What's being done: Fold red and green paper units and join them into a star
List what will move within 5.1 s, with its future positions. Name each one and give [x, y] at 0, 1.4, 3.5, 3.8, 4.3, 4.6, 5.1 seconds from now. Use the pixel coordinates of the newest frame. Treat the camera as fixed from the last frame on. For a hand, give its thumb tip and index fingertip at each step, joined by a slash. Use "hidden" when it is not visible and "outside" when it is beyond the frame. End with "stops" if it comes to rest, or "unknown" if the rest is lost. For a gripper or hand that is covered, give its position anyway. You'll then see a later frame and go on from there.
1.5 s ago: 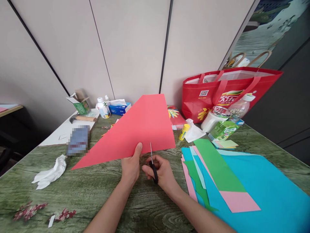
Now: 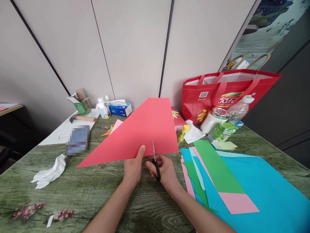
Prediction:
red paper sheet: [138, 135] [136, 134] [140, 137] [141, 137] [144, 137] [142, 139] [143, 139]
black-handled scissors: [155, 162] [155, 160] [159, 158] [159, 158] [163, 157] stops
left hand: [143, 146]/[138, 140] [145, 145]/[143, 148] [149, 148]/[144, 146] [149, 148]/[145, 145] [152, 150]/[149, 151] [153, 151]/[150, 157] [153, 152]/[152, 159]
right hand: [144, 163]/[151, 161] [149, 166]/[148, 159] [148, 160]/[152, 160] [148, 161]/[153, 159] [153, 165]/[153, 153] [155, 161]/[154, 154] [155, 156]/[151, 154]

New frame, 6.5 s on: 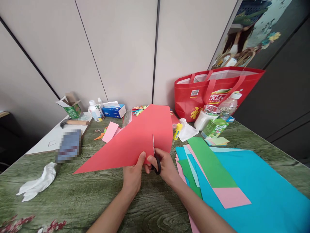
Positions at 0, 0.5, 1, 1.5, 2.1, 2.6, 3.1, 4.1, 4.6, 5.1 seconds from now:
red paper sheet: [135, 141] [137, 143] [137, 143] [137, 143] [137, 143] [137, 144] [137, 144] [140, 146] [140, 145] [141, 148]
black-handled scissors: [155, 155] [159, 153] [158, 153] [158, 153] [158, 153] [158, 152] [158, 152] [162, 150] [162, 150] [165, 148]
left hand: [146, 153]/[146, 159] [149, 155]/[149, 159] [149, 155]/[150, 159] [149, 155]/[149, 159] [149, 156]/[150, 160] [149, 156]/[150, 160] [149, 155]/[151, 161] [152, 158]/[153, 164] [152, 158]/[154, 165] [155, 160]/[156, 168]
right hand: [146, 157]/[149, 160] [149, 156]/[147, 152] [148, 155]/[147, 153] [148, 156]/[149, 156] [149, 154]/[150, 157] [148, 154]/[150, 157] [148, 154]/[151, 158] [154, 151]/[152, 152] [153, 152]/[151, 151] [158, 148]/[154, 146]

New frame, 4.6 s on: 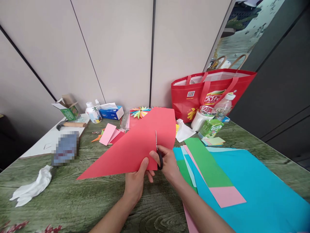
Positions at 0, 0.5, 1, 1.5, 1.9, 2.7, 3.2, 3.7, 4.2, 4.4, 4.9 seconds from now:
red paper sheet: [137, 147] [138, 150] [138, 150] [138, 150] [140, 151] [139, 151] [141, 153] [141, 153] [141, 153] [141, 154] [133, 163]
black-handled scissors: [158, 151] [162, 149] [162, 149] [162, 149] [163, 148] [163, 148] [167, 145] [167, 145] [167, 145] [167, 146] [160, 146]
left hand: [149, 159]/[151, 167] [152, 162]/[153, 170] [152, 162]/[153, 170] [151, 162]/[153, 170] [153, 162]/[155, 172] [153, 162]/[155, 172] [155, 165]/[158, 175] [155, 165]/[158, 175] [155, 165]/[158, 175] [155, 165]/[158, 177] [149, 174]/[152, 186]
right hand: [150, 153]/[148, 153] [154, 149]/[151, 148] [154, 149]/[151, 149] [154, 149]/[152, 152] [155, 148]/[153, 147] [155, 148]/[154, 151] [158, 145]/[155, 143] [158, 145]/[155, 144] [158, 145]/[155, 145] [158, 145]/[156, 143] [151, 147]/[148, 145]

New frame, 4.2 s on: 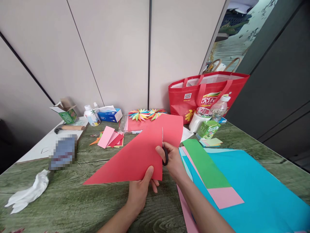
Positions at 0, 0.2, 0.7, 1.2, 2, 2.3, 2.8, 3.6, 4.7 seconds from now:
red paper sheet: [139, 155] [139, 156] [131, 166] [125, 166] [125, 166] [126, 168] [126, 168] stops
black-handled scissors: [164, 148] [164, 148] [156, 149] [150, 147] [150, 144] [152, 144] [152, 144] [154, 140] [155, 140]
left hand: [153, 167]/[156, 177] [154, 168]/[156, 179] [147, 176]/[150, 189] [143, 175]/[146, 186] [143, 176]/[147, 188] [144, 177]/[148, 190] [145, 177]/[148, 189] [146, 180]/[150, 193] [145, 179]/[149, 194]
right hand: [156, 147]/[153, 148] [156, 148]/[154, 146] [148, 149]/[146, 148] [142, 147]/[141, 146] [141, 146]/[142, 146] [142, 145]/[143, 144] [142, 145]/[144, 146] [145, 137]/[146, 141] [146, 139]/[148, 144]

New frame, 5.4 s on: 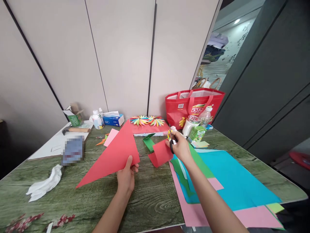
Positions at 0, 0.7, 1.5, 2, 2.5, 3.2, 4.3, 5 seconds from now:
red paper sheet: [117, 155] [125, 151] [130, 152] [132, 152] [132, 154] [138, 159] [146, 153] [141, 160]
black-handled scissors: [171, 141] [170, 171] [199, 152] [179, 161] stops
red paper offcut strip: [161, 153] [163, 173] [193, 161] [196, 165] stops
left hand: [135, 156]/[132, 158] [140, 158]/[139, 159] [143, 159]/[141, 160] [145, 161]/[142, 162] [127, 157]/[135, 148] [120, 155]/[134, 149] [133, 160]/[135, 151] [129, 157]/[132, 150]
right hand: [165, 140]/[169, 136] [175, 177]/[169, 168] [202, 156]/[197, 151] [182, 157]/[176, 154] [151, 155]/[146, 153] [149, 176]/[148, 164] [167, 143]/[165, 145] [152, 157]/[150, 150]

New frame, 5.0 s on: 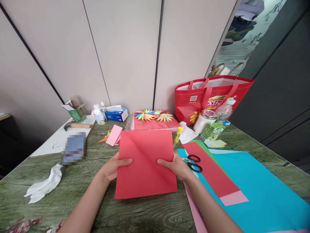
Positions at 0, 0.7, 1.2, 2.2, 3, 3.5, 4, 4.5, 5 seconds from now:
red paper sheet: [146, 163] [144, 154] [141, 148] [144, 155] stops
left hand: [132, 160]/[136, 151] [120, 157]/[133, 147] [128, 147]/[125, 140] [129, 153]/[129, 145] [129, 149]/[129, 147] [129, 149]/[128, 147] stops
right hand: [159, 161]/[157, 151] [166, 157]/[165, 152] [160, 154]/[153, 153] [162, 152]/[163, 149] [162, 151]/[162, 149] [163, 150]/[162, 147] [163, 150]/[162, 147] [163, 149]/[162, 148] [167, 147]/[166, 149]

